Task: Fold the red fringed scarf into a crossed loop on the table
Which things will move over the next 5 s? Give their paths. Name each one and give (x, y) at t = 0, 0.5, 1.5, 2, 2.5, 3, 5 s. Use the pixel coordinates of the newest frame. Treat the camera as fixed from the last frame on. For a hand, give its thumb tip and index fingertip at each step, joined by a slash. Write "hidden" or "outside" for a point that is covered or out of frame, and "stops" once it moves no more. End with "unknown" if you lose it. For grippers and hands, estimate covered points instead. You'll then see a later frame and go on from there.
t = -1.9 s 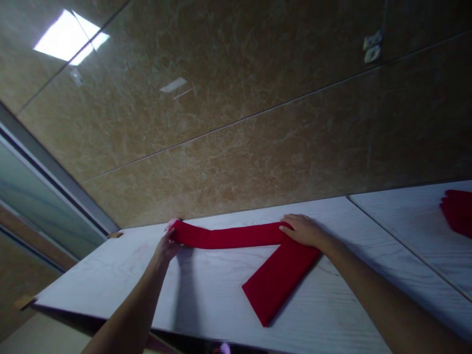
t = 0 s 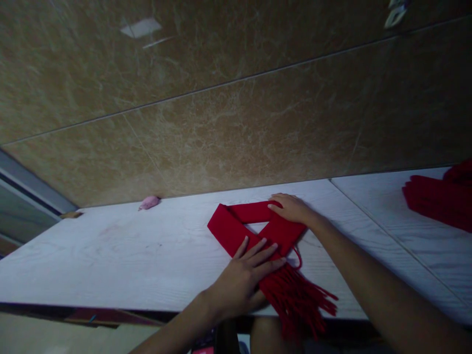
red fringed scarf: (269, 246) (268, 239) (252, 229) (249, 233) (250, 230) (249, 232) (256, 231)
left hand: (265, 289)/(285, 260) (260, 260)/(277, 242) (232, 203)/(242, 204) (245, 215)/(244, 224) (255, 234)/(254, 230) (251, 220)/(255, 222) (251, 232)/(241, 242)
right hand: (268, 206)/(266, 202) (269, 206)/(266, 201) (244, 228)/(254, 236) (249, 233)/(258, 240) (265, 222)/(258, 220) (283, 265)/(266, 256) (266, 228)/(266, 231)

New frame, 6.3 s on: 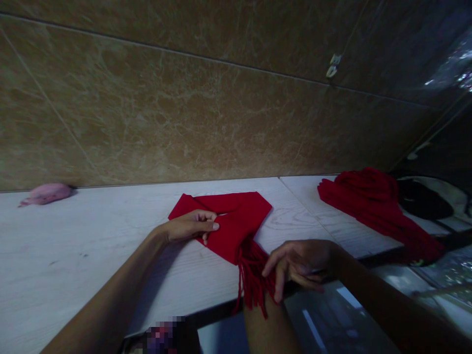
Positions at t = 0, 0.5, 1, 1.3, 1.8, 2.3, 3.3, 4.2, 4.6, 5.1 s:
red fringed scarf: (231, 231) (231, 229) (233, 236) (233, 237) (231, 237) (231, 238) (225, 246) (223, 251) (225, 246) (227, 235)
left hand: (221, 229)/(208, 230) (223, 230)/(209, 233) (229, 239)/(214, 242) (229, 237)/(212, 239) (223, 234)/(214, 235) (224, 231)/(215, 234) (189, 195)/(181, 212) (204, 193)/(187, 209) (209, 203)/(203, 208) (226, 224)/(214, 236)
right hand: (292, 268)/(264, 275) (249, 265)/(243, 266) (258, 245)/(260, 250) (241, 258)/(245, 256) (249, 249)/(245, 246) (240, 254)/(240, 259) (255, 190)/(258, 199) (249, 187)/(253, 197) (254, 185)/(258, 192) (235, 252)/(234, 243)

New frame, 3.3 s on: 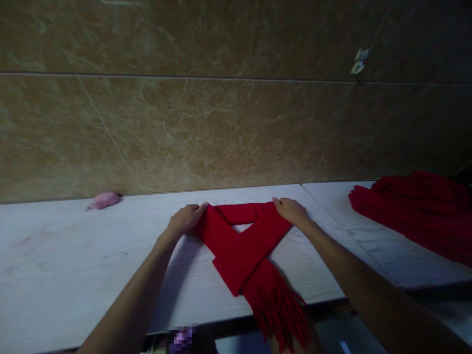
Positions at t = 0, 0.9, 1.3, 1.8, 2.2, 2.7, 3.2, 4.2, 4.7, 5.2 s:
red fringed scarf: (243, 256) (242, 261) (243, 256) (244, 245) (244, 254) (241, 253) (242, 254) (232, 247) (232, 243) (232, 242)
left hand: (209, 204)/(202, 219) (222, 201)/(207, 216) (226, 212)/(221, 217) (243, 234)/(231, 246) (236, 234)/(228, 243) (198, 202)/(195, 209) (234, 216)/(221, 220) (220, 205)/(208, 214) (206, 199)/(201, 208) (205, 209)/(204, 206)
right hand: (274, 198)/(277, 208) (268, 195)/(272, 205) (273, 194)/(277, 201) (252, 264)/(251, 255) (253, 284)/(247, 265) (281, 199)/(281, 207) (264, 197)/(270, 207) (262, 199)/(269, 210) (265, 195)/(267, 205) (264, 194)/(265, 194)

